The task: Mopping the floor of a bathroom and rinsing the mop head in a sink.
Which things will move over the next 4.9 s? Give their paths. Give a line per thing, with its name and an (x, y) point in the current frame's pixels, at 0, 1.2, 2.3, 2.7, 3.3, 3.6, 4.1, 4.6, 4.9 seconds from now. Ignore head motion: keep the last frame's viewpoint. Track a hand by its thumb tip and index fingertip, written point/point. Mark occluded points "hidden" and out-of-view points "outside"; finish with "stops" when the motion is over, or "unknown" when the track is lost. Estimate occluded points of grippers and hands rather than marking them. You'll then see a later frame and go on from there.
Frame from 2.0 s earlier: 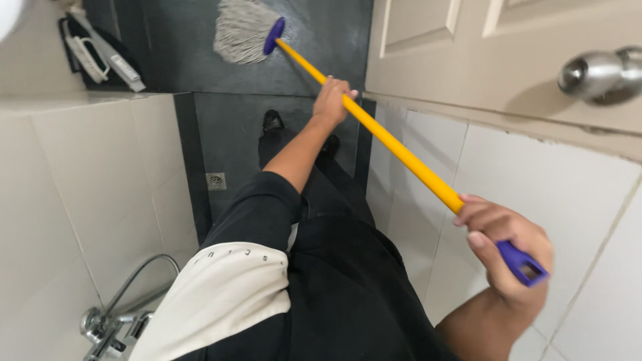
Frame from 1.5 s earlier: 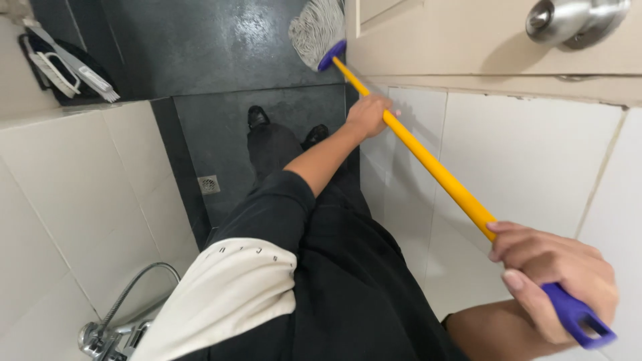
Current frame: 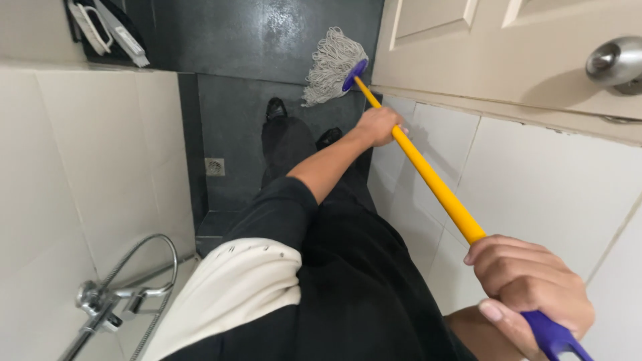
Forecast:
string mop with yellow handle: (400, 135) (309, 84) (375, 139) (373, 89) (375, 185) (384, 185) (381, 75) outside (369, 44)
left hand: (406, 131)/(394, 132) (319, 88)/(306, 92) (372, 168)/(371, 161) (357, 122)/(364, 119) (365, 228)/(370, 218) (376, 219)/(380, 213) (358, 126)/(364, 120) (356, 21)/(362, 21) (341, 96)/(352, 91)
right hand: (483, 297)/(508, 305) (558, 232)/(544, 234) (375, 295)/(384, 265) (360, 216)/(365, 206) (370, 342)/(366, 346) (405, 331)/(404, 334) (378, 207)/(373, 211) (359, 96)/(356, 100) (347, 196)/(350, 196)

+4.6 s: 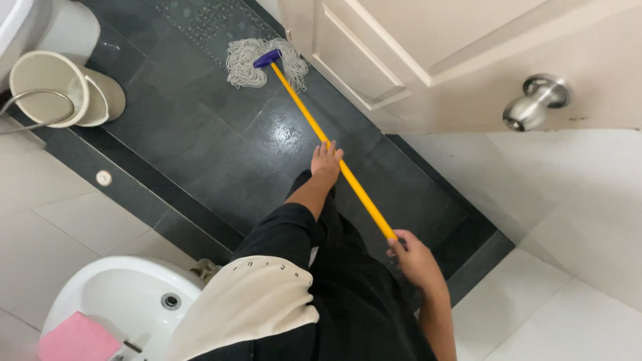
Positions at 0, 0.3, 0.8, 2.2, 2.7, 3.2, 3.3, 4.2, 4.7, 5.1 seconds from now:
string mop with yellow handle: (326, 142) (361, 181) (344, 200) (303, 187) (193, 190) (243, 137) (251, 139) (86, 58) (78, 83) (124, 120)
left hand: (337, 160)/(339, 153) (376, 210)/(378, 198) (365, 221)/(365, 212) (336, 197)/(331, 190) (240, 187)/(236, 178) (284, 157)/(283, 148) (289, 152)/(287, 144) (140, 80)/(140, 72) (142, 112)/(142, 99) (175, 153)/(188, 143)
right hand: (391, 240)/(391, 235) (449, 303)/(450, 292) (474, 278)/(482, 283) (426, 196)/(441, 204) (265, 220)/(280, 215) (346, 193)/(360, 194) (354, 185)/(366, 186) (131, 90)/(143, 93) (107, 146)/(121, 143) (126, 197)/(154, 187)

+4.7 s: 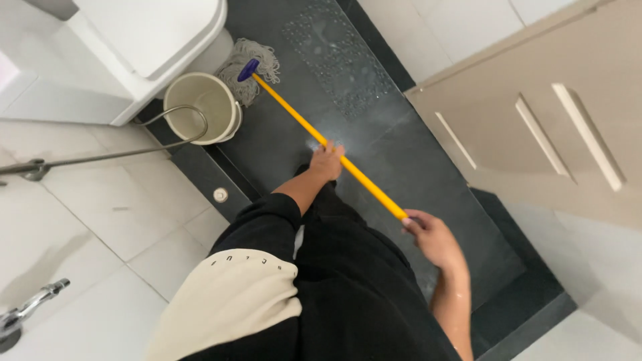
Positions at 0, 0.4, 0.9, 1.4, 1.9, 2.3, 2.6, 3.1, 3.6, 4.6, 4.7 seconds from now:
string mop with yellow handle: (323, 141) (384, 188) (318, 108) (344, 157) (356, 195) (279, 22) outside (343, 46) outside (343, 59) (338, 52)
left hand: (341, 164)/(341, 151) (399, 216)/(405, 206) (333, 151)/(336, 144) (349, 195)/(355, 188) (358, 226)/(364, 220) (288, 71)/(292, 70) (279, 31)/(282, 25) (361, 94)/(362, 85) (291, 32)/(294, 24) (348, 119)/(350, 114) (345, 111)/(349, 106)
right hand: (405, 221)/(401, 215) (497, 293)/(499, 281) (398, 194)/(398, 194) (416, 272)/(416, 278) (444, 343)/(448, 345) (320, 99)/(324, 104) (303, 47)/(312, 50) (437, 107)/(436, 116) (319, 42)/(323, 48) (398, 126)/(405, 140) (400, 117)/(405, 130)

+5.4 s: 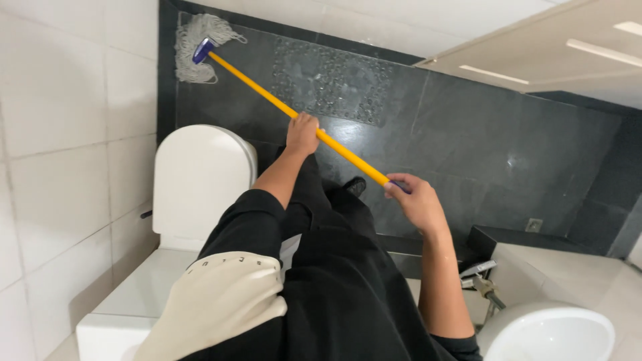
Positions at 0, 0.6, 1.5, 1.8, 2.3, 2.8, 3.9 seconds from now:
string mop with yellow handle: (295, 116) (473, 206) (320, 118) (292, 117) (315, 137) (300, 138) (305, 195)
left hand: (325, 133)/(321, 130) (489, 234)/(487, 228) (336, 133)/(333, 130) (313, 125)/(306, 123) (341, 151)/(339, 143) (325, 152)/(321, 145) (323, 194)/(321, 187)
right hand: (396, 184)/(396, 179) (603, 344)/(605, 340) (423, 172)/(426, 166) (384, 183)/(382, 173) (408, 207)/(410, 200) (388, 216)/(384, 200) (383, 264)/(381, 247)

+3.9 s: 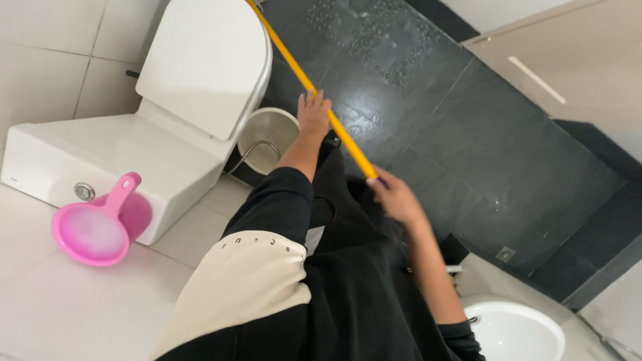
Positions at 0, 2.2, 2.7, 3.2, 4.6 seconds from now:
string mop with yellow handle: (312, 92) (517, 257) (524, 285) (467, 226) (486, 165)
left hand: (328, 112)/(329, 105) (517, 270)/(516, 257) (512, 289)/(501, 274) (441, 245)/(445, 241) (440, 170)/(449, 168)

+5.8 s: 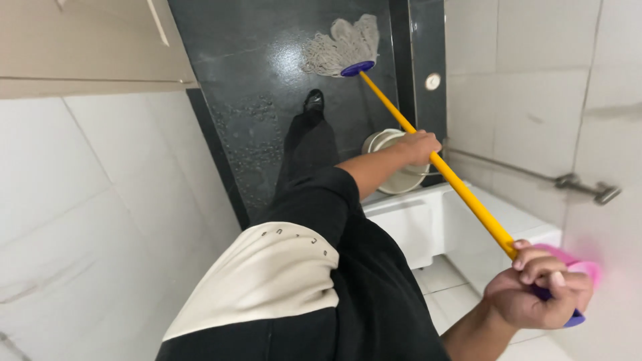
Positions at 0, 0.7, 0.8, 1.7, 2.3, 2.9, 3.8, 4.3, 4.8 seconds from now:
string mop with yellow handle: (425, 147) (374, 96) (367, 53) (400, 223) (383, 163) (345, 65) (341, 272) (268, 105) (298, 174)
left hand: (433, 160)/(431, 155) (368, 133)/(371, 132) (356, 82)/(362, 79) (397, 255)/(387, 244) (365, 202)/(364, 198) (340, 113)/(337, 101) (343, 321)/(340, 309) (284, 147)/(276, 138) (319, 198)/(309, 191)
right hand: (552, 278)/(538, 285) (412, 246)/(409, 238) (388, 175)/(387, 169) (407, 360)/(403, 350) (376, 300)/(373, 293) (335, 181)/(336, 172) outside (307, 223)/(304, 221) (333, 301)/(329, 297)

